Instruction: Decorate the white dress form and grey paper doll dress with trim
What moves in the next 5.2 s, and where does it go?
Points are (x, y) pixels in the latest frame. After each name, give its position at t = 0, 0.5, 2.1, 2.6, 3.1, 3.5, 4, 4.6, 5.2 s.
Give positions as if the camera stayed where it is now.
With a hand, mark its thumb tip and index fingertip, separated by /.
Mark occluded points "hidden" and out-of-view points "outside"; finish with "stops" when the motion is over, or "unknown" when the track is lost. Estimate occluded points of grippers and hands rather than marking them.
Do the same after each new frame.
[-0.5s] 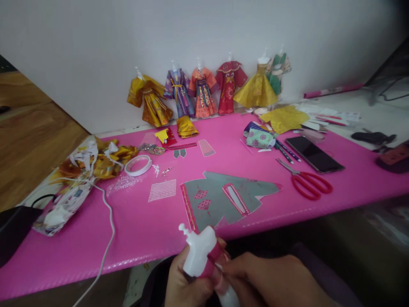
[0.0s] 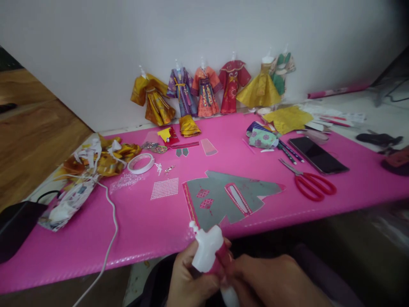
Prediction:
white dress form: (216, 263) (212, 263) (215, 271) (217, 273) stops
pink fabric piece: (220, 263) (211, 259) (218, 275) (222, 276) (223, 274) (223, 273) (222, 274) (221, 277) (219, 278)
left hand: (223, 275)/(222, 247) (194, 262)/(207, 231) (204, 258)/(214, 255) (213, 274)/(214, 246) (223, 278)/(215, 241) (220, 272)/(219, 240) (214, 271)/(222, 246) (210, 272)/(221, 246) (209, 275)/(215, 249)

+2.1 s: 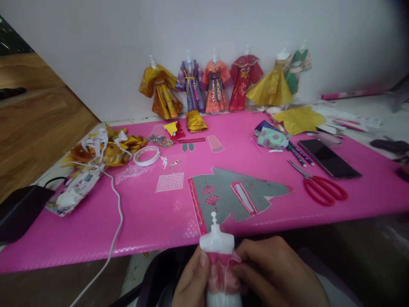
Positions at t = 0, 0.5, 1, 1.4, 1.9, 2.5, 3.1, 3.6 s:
pink fabric piece: (224, 271) (228, 273) (230, 271) (230, 269) (229, 271) (227, 274) (226, 274) (232, 264)
left hand: (211, 253)/(220, 251) (221, 270)/(221, 242) (233, 275)/(223, 238) (229, 269)/(226, 236) (222, 267)/(228, 243) (217, 268)/(227, 243) (216, 271)/(221, 245) (220, 269)/(215, 235)
right hand: (235, 267)/(237, 287) (237, 270)/(237, 282) (242, 268)/(233, 276) (240, 263)/(235, 273) (241, 266)/(240, 283) (240, 272)/(242, 288) (262, 257)/(243, 263) (269, 237)/(260, 251)

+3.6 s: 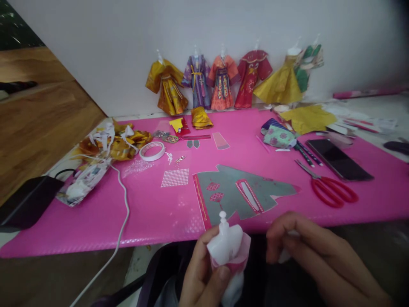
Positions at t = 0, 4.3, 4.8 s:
white dress form: (229, 260) hidden (210, 244)
pink fabric piece: (238, 259) hidden (226, 231)
right hand: (276, 235)/(267, 248) (230, 274)/(217, 267) (229, 261)/(213, 253)

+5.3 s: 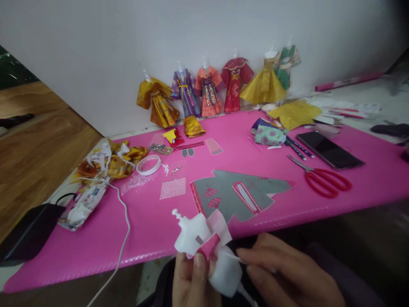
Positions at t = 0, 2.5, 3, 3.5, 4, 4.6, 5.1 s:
white dress form: (208, 251) (229, 266) (227, 262) (227, 267) (225, 267) (227, 259) (229, 257)
pink fabric piece: (213, 239) (229, 258) (230, 255) (235, 260) (232, 266) (227, 263) (227, 265)
left hand: (197, 247)/(196, 231) (227, 253)/(219, 239) (228, 251)/(220, 234) (229, 253)/(226, 240) (231, 257)/(225, 239) (233, 257)/(224, 234) (229, 264)/(224, 234)

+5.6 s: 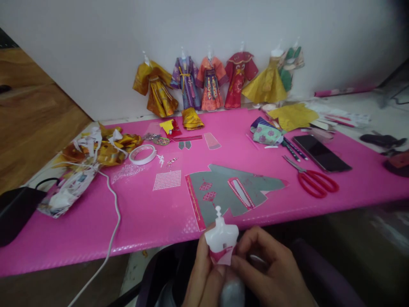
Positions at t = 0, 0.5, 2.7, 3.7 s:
white dress form: (224, 254) (230, 252) (225, 240) (226, 245)
pink fabric piece: (222, 258) (223, 257) (222, 246) (224, 250)
left hand: (219, 258)/(211, 230) (232, 253)/(221, 221) unknown
right hand: (229, 260)/(240, 262) (230, 248)/(227, 248) (226, 250)/(229, 235) (228, 251)/(225, 232)

